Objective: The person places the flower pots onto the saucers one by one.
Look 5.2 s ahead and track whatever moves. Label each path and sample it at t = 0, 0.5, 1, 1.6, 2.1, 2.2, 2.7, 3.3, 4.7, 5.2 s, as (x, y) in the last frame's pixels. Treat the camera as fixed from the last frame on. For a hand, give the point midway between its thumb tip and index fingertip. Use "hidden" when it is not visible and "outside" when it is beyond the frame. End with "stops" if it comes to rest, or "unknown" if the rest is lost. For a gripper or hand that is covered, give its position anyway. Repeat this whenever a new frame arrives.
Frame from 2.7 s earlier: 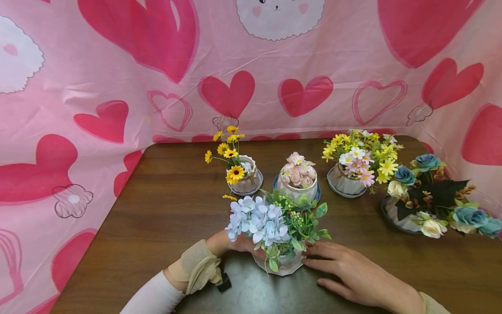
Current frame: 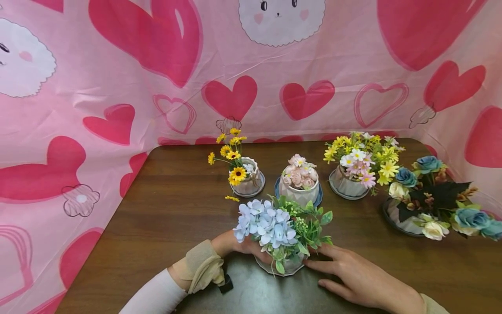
white pot with blue hydrangeas and green leaves: (281, 239) (281, 239) (280, 239) (280, 239) (281, 239) (281, 239) (281, 240) (281, 240) (271, 240) (268, 239)
pale faceted saucer: (281, 271) (281, 271) (281, 271) (281, 271) (281, 271) (281, 271) (281, 271) (281, 272) (271, 272) (268, 272)
left hand: (281, 248) (281, 246) (282, 250) (281, 247) (281, 251) (280, 252) (262, 240) (247, 242) (243, 258) (240, 257)
right hand: (310, 278) (309, 277) (309, 278) (310, 278) (310, 278) (310, 278) (309, 278) (310, 279) (300, 277) (298, 278)

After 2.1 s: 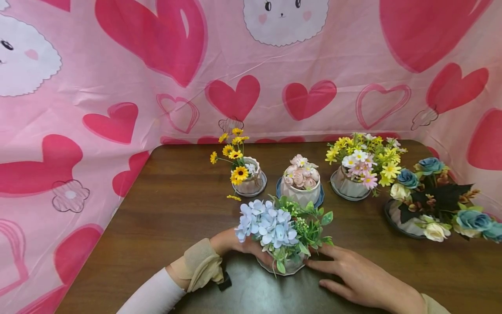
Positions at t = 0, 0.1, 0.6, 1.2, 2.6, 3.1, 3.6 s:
white pot with blue hydrangeas and green leaves: (282, 239) (282, 239) (282, 239) (282, 239) (272, 240) stops
pale faceted saucer: (282, 271) (282, 271) (282, 271) (282, 271) (272, 271) stops
left hand: (282, 251) (281, 252) (264, 239) (249, 241) (244, 257) (242, 256) (232, 249)
right hand: (311, 278) (311, 278) (310, 278) (311, 278) (301, 277) (300, 277) (312, 283)

